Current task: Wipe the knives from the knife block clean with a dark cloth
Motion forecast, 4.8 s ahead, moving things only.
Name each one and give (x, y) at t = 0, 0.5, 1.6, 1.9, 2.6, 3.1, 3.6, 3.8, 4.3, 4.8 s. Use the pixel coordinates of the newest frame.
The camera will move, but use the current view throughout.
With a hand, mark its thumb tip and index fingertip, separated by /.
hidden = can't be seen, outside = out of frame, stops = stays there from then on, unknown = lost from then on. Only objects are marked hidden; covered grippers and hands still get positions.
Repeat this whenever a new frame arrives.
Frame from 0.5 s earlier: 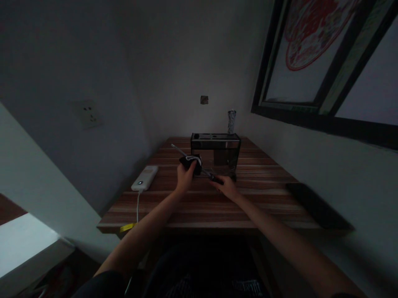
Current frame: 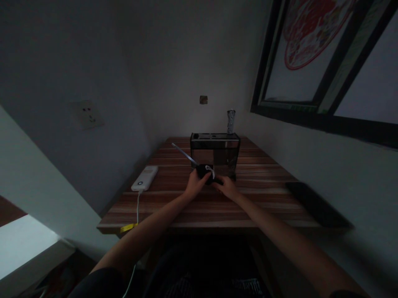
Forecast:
dark cloth with white trim: (206, 173) (205, 171) (167, 153) (170, 154) (195, 166) (204, 173) (203, 171) (196, 166) (175, 155) (170, 154)
left hand: (210, 173)/(207, 169) (208, 172)/(207, 169) (168, 152)/(168, 149) (171, 153)/(172, 151) (198, 165)/(198, 163) (209, 174)/(207, 170) (205, 170)/(204, 168) (198, 164)/(198, 163) (176, 154)/(178, 152) (171, 152)/(174, 151)

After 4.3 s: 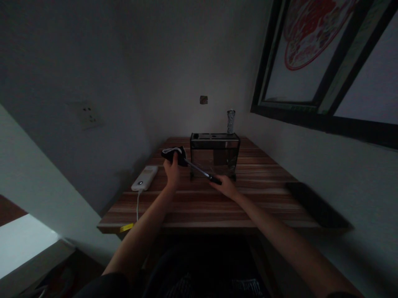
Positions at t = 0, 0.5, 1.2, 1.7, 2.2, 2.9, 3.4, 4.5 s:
dark cloth with white trim: (175, 155) (170, 154) (195, 166) (207, 174) (205, 172) (183, 160) (170, 154) (206, 173)
left hand: (176, 154)/(177, 152) (171, 152)/(173, 151) (197, 165)/(198, 164) (210, 175)/(208, 170) (207, 172)/(206, 170) (186, 157)/(186, 157) (170, 153)/(172, 151) (209, 175)/(208, 171)

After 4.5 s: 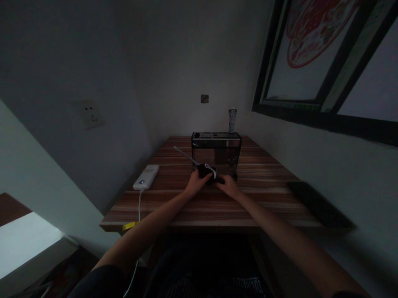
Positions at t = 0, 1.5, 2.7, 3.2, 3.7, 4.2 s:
dark cloth with white trim: (207, 172) (171, 153) (205, 171) (206, 172) (194, 163) (171, 153)
left hand: (210, 174)/(209, 170) (172, 152)/(173, 150) (207, 171)/(205, 168) (209, 173)/(207, 169) (196, 161)/(196, 161) (172, 151)/(174, 150)

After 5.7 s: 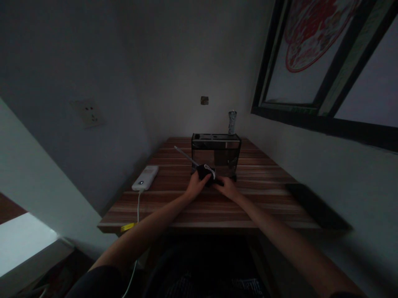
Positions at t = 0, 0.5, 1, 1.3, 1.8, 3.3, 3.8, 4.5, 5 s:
dark cloth with white trim: (206, 173) (206, 172) (195, 165) (184, 159) (169, 153) (206, 172) (192, 162) (170, 153) (187, 162)
left hand: (210, 175)/(209, 170) (209, 174)/(208, 171) (197, 163)/(198, 163) (186, 156)/(187, 155) (171, 152)/(173, 150) (210, 174)/(208, 170) (195, 161)/(194, 159) (171, 152)/(171, 149) (190, 160)/(191, 159)

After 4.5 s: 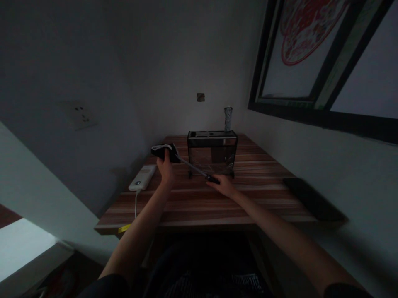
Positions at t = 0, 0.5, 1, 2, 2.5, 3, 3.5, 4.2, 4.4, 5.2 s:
dark cloth with white trim: (165, 151) (183, 160) (202, 171) (183, 158) (165, 153) (169, 155) (189, 164) (200, 169) (193, 164) (165, 151)
left hand: (166, 151)/(167, 148) (187, 158)/(187, 157) (207, 173)/(204, 168) (186, 157)/(186, 155) (166, 152)/(166, 149) (169, 153)/(171, 151) (192, 162)/(192, 161) (203, 169)/(201, 166) (196, 163)/(195, 161) (166, 149)/(166, 147)

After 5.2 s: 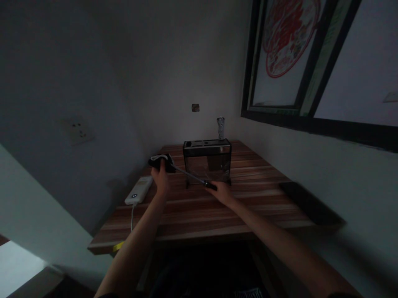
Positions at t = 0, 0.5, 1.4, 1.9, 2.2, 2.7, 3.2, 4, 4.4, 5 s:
dark cloth with white trim: (162, 162) (152, 163) (190, 184) (213, 197) (214, 198) stops
honing steel with black handle: (190, 175) (191, 176) (200, 162) (209, 129) (213, 110) (220, 92) (214, 106) (212, 108) (205, 108) (204, 127)
left hand: (162, 160)/(162, 158) (153, 161)/(153, 159) unknown
right hand: (206, 189)/(205, 186) (206, 187)/(206, 184) (216, 178)/(215, 174) (229, 146)/(230, 140) (239, 105)/(239, 102) (227, 71)/(232, 67) (215, 83)/(220, 79) (212, 87)/(217, 85) (200, 84)/(204, 86) (201, 105)/(203, 109)

